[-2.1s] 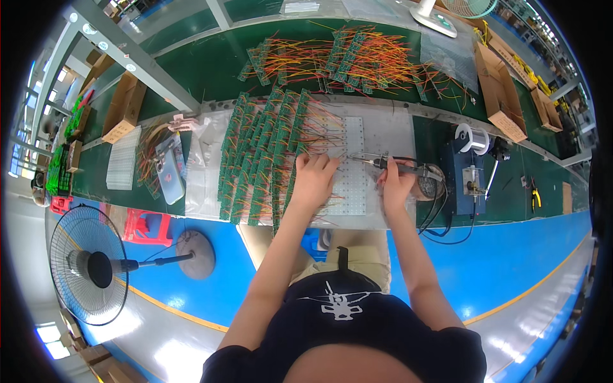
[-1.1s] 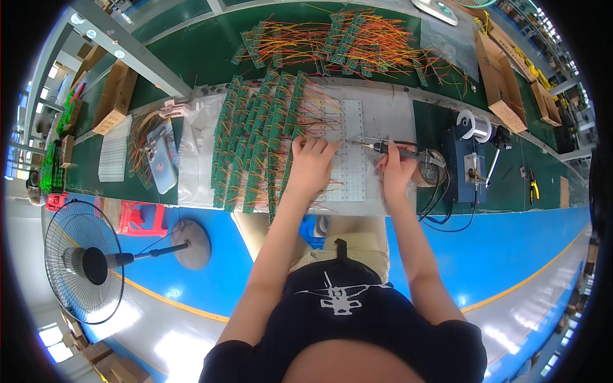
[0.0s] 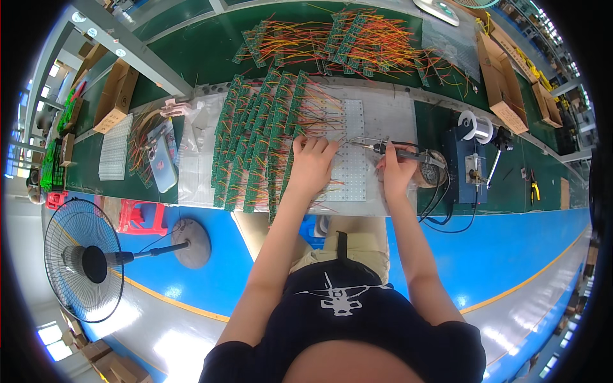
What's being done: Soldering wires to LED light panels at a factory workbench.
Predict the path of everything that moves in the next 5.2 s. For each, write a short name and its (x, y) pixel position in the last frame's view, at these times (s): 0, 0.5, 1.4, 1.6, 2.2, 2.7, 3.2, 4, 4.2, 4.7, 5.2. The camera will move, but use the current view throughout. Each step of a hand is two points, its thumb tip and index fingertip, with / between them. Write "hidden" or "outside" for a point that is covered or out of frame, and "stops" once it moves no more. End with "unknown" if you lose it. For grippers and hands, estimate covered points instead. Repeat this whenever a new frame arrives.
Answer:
green circuit board strip with wires: (289, 161) (289, 161) (285, 159) (286, 160) (286, 148) stops
left hand: (328, 157)/(334, 146) (328, 156)/(335, 147) (282, 158)/(277, 158) (282, 161)/(281, 157) (281, 145)/(282, 141) (295, 159)/(300, 150) (312, 162)/(308, 156) (329, 154)/(330, 150) stops
right hand: (388, 143)/(390, 148) (397, 142)/(399, 149) (382, 150)/(383, 150) (379, 154)/(380, 155) (381, 153)/(384, 155) (388, 155)/(390, 157) (388, 155)/(391, 156) (395, 151)/(397, 158) stops

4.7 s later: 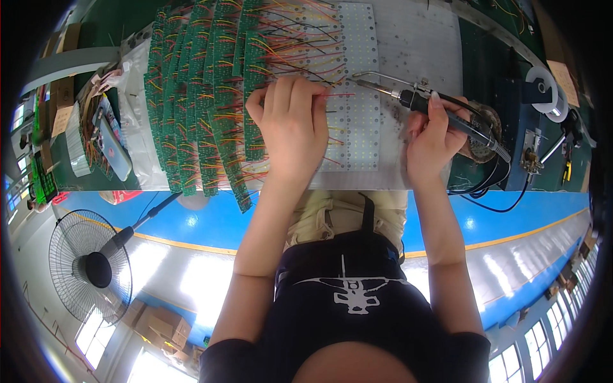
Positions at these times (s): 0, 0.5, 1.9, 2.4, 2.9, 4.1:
soldering iron with solder feed tube: (430, 106) (429, 106) (435, 92) (444, 101) (438, 108) (431, 110)
left hand: (320, 98)/(321, 92) (319, 99)/(318, 93) (316, 97)/(321, 82) (300, 103)/(314, 78) (316, 103)/(310, 91) (318, 107)/(328, 88)
right hand: (433, 95)/(434, 106) (432, 95)/(433, 105) (437, 92)/(436, 87) (448, 94)/(445, 97) (440, 101)/(438, 104) (431, 103)/(433, 106)

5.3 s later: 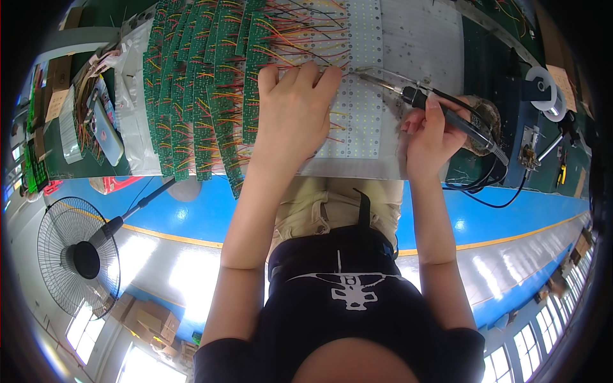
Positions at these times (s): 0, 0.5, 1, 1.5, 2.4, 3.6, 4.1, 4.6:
green circuit board strip with wires: (253, 78) (253, 78) (253, 78) (255, 77) (247, 56) (255, 51) stops
left hand: (318, 94)/(332, 75) (320, 91)/(330, 77) (325, 85)/(324, 77) (252, 79)/(240, 77) (237, 45)/(233, 40) (317, 92)/(321, 84) (333, 94)/(329, 84) (313, 82)/(308, 77)

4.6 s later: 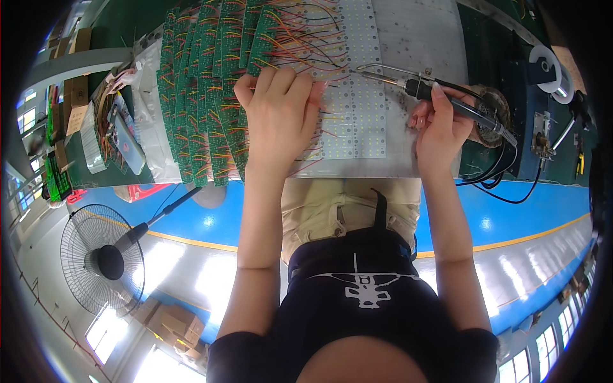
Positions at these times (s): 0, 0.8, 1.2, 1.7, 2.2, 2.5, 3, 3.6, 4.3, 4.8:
left hand: (315, 87)/(309, 83) (318, 92)/(319, 83) (315, 96)/(320, 84) (320, 93)/(321, 83) (320, 91)/(322, 82) (324, 91)/(322, 82) (317, 91)/(297, 84) (325, 93)/(319, 90) (329, 94)/(325, 89) (331, 92)/(325, 88)
right hand: (433, 87)/(436, 89) (435, 89)/(437, 93) (432, 88)/(436, 92) (430, 90)/(436, 94) (441, 93)/(445, 97) (443, 89)/(448, 92) (441, 88)/(443, 92) unknown

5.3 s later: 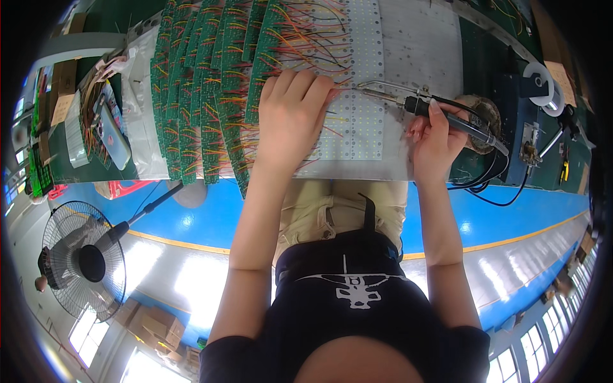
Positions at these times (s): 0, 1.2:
right hand: (432, 103)/(435, 105) (445, 106)/(444, 106)

